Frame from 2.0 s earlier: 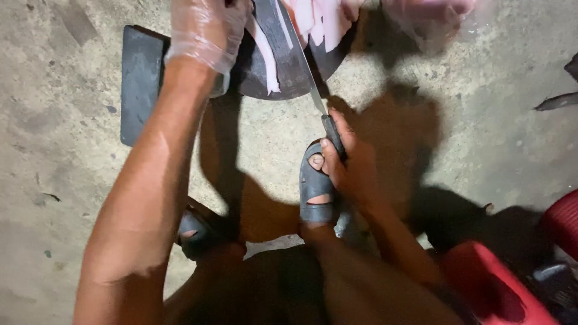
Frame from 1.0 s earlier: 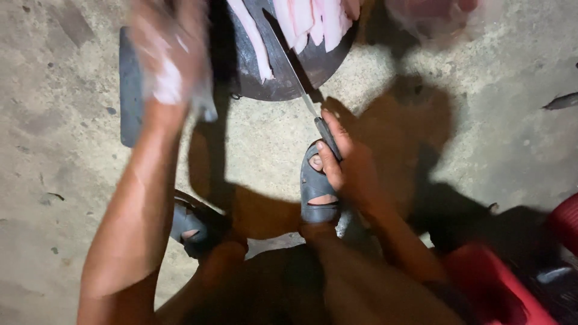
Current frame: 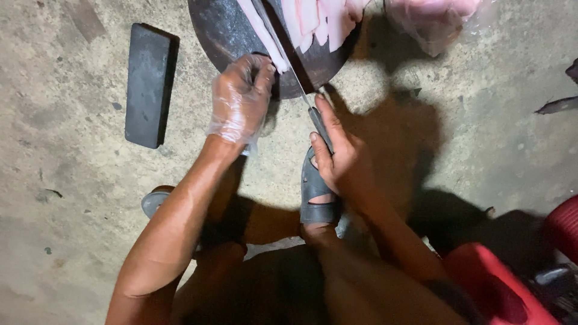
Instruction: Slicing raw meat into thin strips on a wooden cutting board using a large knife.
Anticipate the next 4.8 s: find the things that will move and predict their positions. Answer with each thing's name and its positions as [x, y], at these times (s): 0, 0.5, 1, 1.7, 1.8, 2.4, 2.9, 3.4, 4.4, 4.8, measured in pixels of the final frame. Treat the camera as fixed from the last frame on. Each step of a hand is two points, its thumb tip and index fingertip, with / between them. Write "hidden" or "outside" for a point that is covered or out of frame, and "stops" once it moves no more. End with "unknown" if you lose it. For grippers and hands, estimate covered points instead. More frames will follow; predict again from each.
large kitchen knife: [298, 83] [292, 86] [296, 85] [295, 81] [294, 80] [282, 61] [262, 28] [274, 49] [321, 100] [302, 100]
pale pink strip of meat: [264, 34] [264, 33] [265, 31] [264, 27] [262, 26] [258, 21] [251, 11] [265, 30] [259, 23] [255, 10]
left hand: [265, 63]/[269, 64] [268, 55]/[263, 38] [268, 49]/[265, 36] [266, 42]/[264, 35] [264, 40]/[263, 35] [262, 36]/[255, 30] [264, 39]/[258, 29] [258, 43]/[261, 45] [215, 30]/outside [282, 45]/outside
right hand: [315, 137]/[319, 101] [309, 139]/[306, 107] [315, 138]/[310, 107] [319, 139]/[310, 103] [319, 135]/[309, 100] [308, 110]/[297, 83] [283, 85]/[278, 48] [302, 100]/[290, 67] [341, 154]/[343, 120] [329, 140]/[320, 106]

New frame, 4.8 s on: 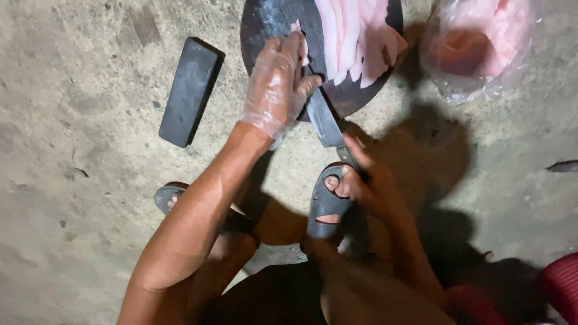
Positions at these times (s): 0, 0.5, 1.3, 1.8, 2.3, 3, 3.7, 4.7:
large kitchen knife: [329, 129] [335, 120] [455, 172] [413, 100] [368, 93] [316, 106] [328, 96] [327, 112]
pale pink strip of meat: [301, 47] [273, 8] hidden hidden hidden hidden hidden hidden
pale pink strip of meat: hidden hidden [336, 9] [344, 20] [290, 77] [295, 22] stops
left hand: [319, 80]/[297, 31] [265, 31]/[272, 15] outside [330, 3]/outside [301, 73]/[312, 59] outside [288, 75]/[287, 62] [296, 81]/[292, 70]
right hand: [348, 169]/[344, 136] [357, 174]/[351, 136] [437, 261]/[470, 214] [411, 175]/[439, 120] [355, 148]/[378, 115] [311, 157]/[325, 128] [321, 149]/[335, 118] [320, 166]/[336, 134]

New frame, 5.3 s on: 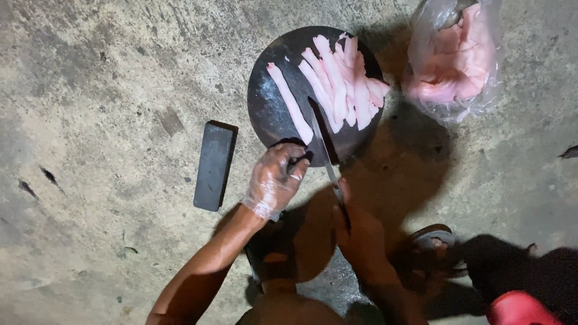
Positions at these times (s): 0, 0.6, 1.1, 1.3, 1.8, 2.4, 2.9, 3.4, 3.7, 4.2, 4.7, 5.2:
large kitchen knife: [329, 165] [324, 161] [331, 157] [330, 159] [320, 166] [320, 166] [320, 166] [321, 165] [322, 164] [320, 160] [316, 153] [313, 144]
left hand: [304, 156]/[301, 150] [288, 127]/[285, 114] [280, 104]/[276, 80] [303, 142]/[301, 129] [297, 137]/[295, 125] [299, 134]/[293, 125] [298, 133]/[294, 123] [298, 134]/[293, 123] [299, 135]/[295, 124] [297, 133]/[294, 124] stops
right hand: [335, 212]/[343, 183] [335, 204]/[338, 175] [339, 203]/[343, 176] [339, 202]/[341, 176] [330, 214]/[334, 184] [328, 209]/[332, 187] [328, 210]/[332, 186] [329, 210]/[333, 182] [337, 209]/[332, 184] [336, 205]/[327, 178] [323, 202]/[324, 168] [325, 189]/[322, 158]

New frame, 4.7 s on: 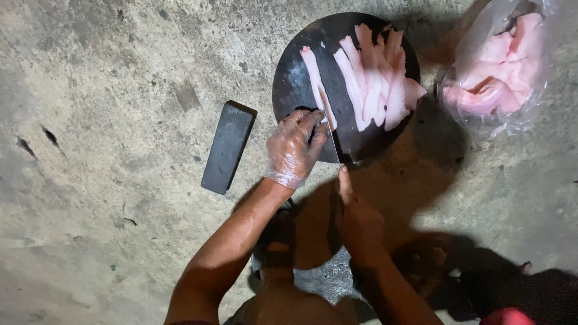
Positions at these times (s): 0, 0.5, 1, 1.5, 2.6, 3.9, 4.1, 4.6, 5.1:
large kitchen knife: [336, 150] [335, 141] [328, 121] [321, 98] [340, 144] [358, 150] [358, 146] [356, 144] [353, 146]
left hand: [323, 125]/[323, 116] [324, 125]/[324, 117] [323, 125]/[323, 115] [321, 132]/[322, 120] [296, 69]/[293, 74] [289, 54]/[288, 36] [311, 81]/[297, 43] [292, 66]/[291, 42] [306, 58]/[295, 38]
right hand: [336, 201]/[343, 166] [341, 188]/[342, 157] [338, 165]/[334, 137] [331, 150]/[325, 116] [345, 204]/[349, 168] [375, 191]/[375, 169] [381, 184]/[378, 161] [381, 182]/[378, 158] [370, 185]/[374, 158]

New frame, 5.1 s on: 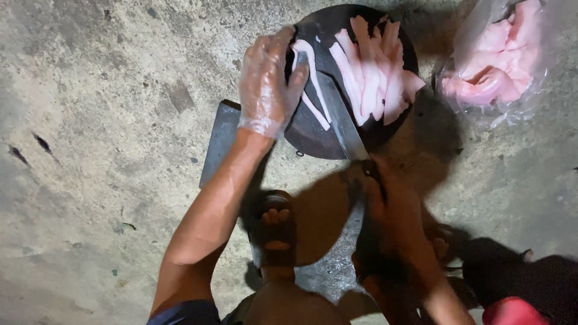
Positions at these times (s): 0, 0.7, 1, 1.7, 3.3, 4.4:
large kitchen knife: [352, 143] [328, 112] [328, 115] [312, 89] [371, 152] [423, 150]
left hand: [301, 55]/[290, 34] [292, 77]/[281, 50] [294, 74]/[282, 49] [288, 77]/[291, 65] [362, 15]/[353, 13] [378, 83]/[388, 78]
right hand: [371, 181]/[374, 154] [343, 168]/[342, 131] [350, 173]/[341, 134] [329, 143]/[323, 111] [389, 208]/[397, 176] [407, 204]/[426, 176]

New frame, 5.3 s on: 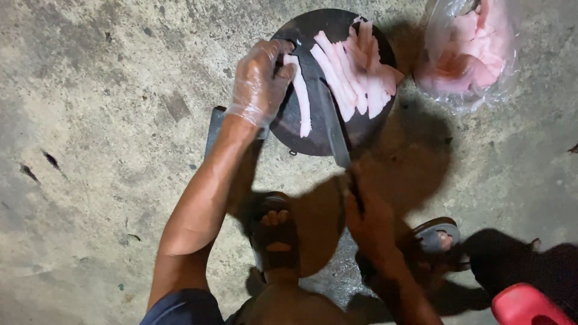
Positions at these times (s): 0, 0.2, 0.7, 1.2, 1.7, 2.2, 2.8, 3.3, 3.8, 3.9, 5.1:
large kitchen knife: [340, 149] [337, 150] [336, 122] [338, 115] [320, 110] [318, 121] [317, 120] [320, 125] [308, 91] [305, 83] [354, 155]
left hand: [292, 69]/[290, 51] [281, 50]/[276, 33] [317, 125]/[307, 118] [285, 40]/[273, 6] [290, 72]/[286, 54] [294, 77]/[289, 60] stops
right hand: [347, 194]/[357, 168] [336, 191]/[342, 176] [339, 163]/[343, 133] [344, 159]/[349, 135] [334, 158]/[334, 131] [330, 170]/[330, 141] [328, 165]/[327, 139] [329, 174]/[331, 142] [320, 140]/[317, 110] [318, 132]/[314, 100] [361, 204]/[373, 176]

